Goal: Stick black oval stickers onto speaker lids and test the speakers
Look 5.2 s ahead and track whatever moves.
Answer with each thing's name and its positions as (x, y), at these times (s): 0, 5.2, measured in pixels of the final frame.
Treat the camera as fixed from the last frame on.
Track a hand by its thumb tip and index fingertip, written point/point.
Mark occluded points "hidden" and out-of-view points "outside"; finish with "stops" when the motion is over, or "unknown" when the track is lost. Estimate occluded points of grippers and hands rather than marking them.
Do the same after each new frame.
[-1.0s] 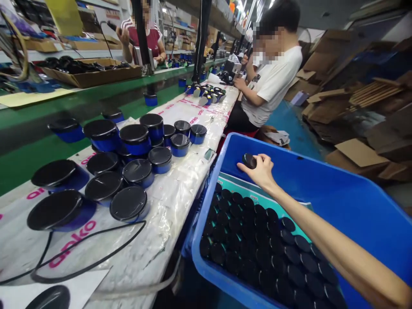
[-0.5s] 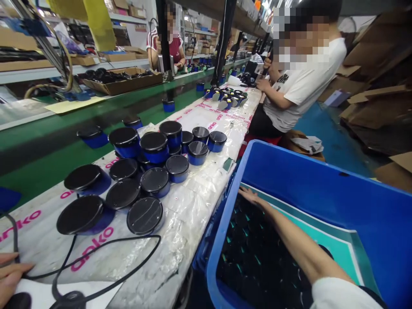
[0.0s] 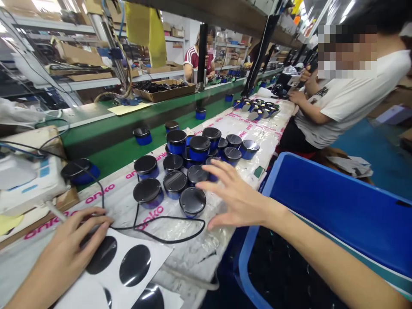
right hand: (214, 217)/(205, 180) (382, 288)/(390, 291)

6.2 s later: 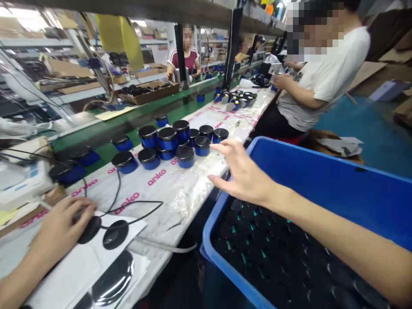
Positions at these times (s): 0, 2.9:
right hand: (214, 174)/(213, 146) (264, 168)/(265, 163)

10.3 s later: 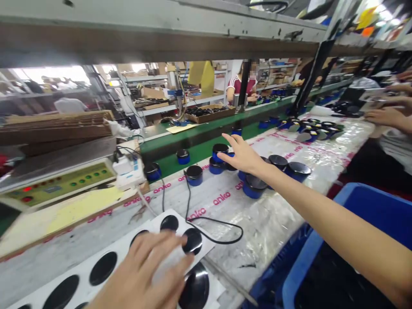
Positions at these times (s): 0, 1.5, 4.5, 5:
blue speaker with black lid: (194, 175) (189, 157) hidden hidden
blue speaker with black lid: (220, 153) (206, 183) hidden hidden
left hand: (176, 273)/(194, 264) (193, 169)/(186, 150) unknown
right hand: (218, 156)/(220, 138) (201, 192)/(200, 171) outside outside

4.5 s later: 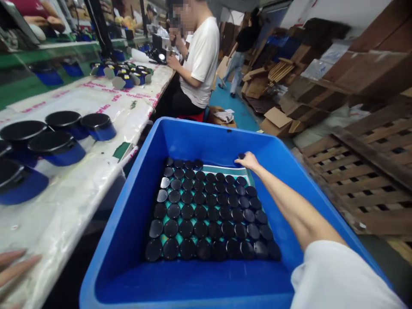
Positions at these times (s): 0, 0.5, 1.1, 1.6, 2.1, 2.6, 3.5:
blue speaker with black lid: (242, 158) (247, 173) hidden hidden hidden hidden hidden
blue speaker with black lid: hidden hidden (11, 181) (11, 181) (2, 193) outside outside
blue speaker with black lid: hidden hidden outside outside outside (20, 168) (20, 168)
blue speaker with black lid: (99, 127) (99, 127) (99, 127) (99, 127) (99, 127) (99, 127) (84, 147)
right hand: (231, 155)/(234, 151) (244, 172)/(247, 171) (208, 135)/(205, 132) (39, 155)/(36, 138) (11, 213)/outside outside (25, 117)/(32, 122)

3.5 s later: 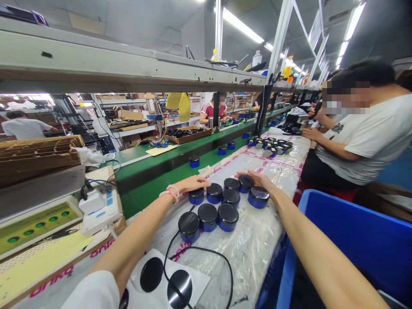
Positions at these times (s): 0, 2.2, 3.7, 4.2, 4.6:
blue speaker with black lid: (259, 197) (187, 263) hidden hidden hidden
left hand: (211, 186)/(210, 186) outside unknown
right hand: (241, 174)/(236, 175) outside/(209, 296) unknown

